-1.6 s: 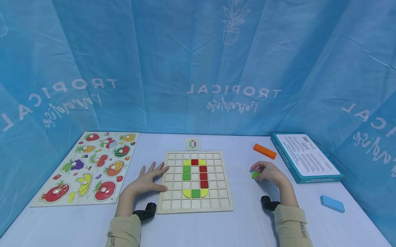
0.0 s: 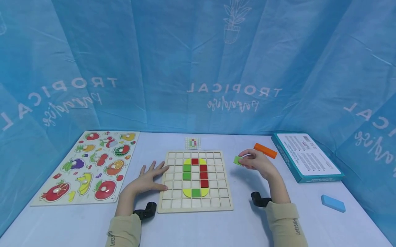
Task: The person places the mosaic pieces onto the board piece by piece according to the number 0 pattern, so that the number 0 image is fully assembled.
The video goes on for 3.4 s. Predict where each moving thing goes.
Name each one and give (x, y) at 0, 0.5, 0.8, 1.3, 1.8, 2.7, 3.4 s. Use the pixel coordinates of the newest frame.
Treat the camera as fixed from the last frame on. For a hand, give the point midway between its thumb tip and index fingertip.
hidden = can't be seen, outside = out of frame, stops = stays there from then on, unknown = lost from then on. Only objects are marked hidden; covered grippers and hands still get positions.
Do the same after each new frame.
green square mosaic tile: (238, 161) (224, 160) (215, 161) (203, 165) (191, 172) (187, 183) (186, 184)
right hand: (234, 158) (220, 158) (212, 158) (199, 162) (189, 169) (184, 180) (184, 181)

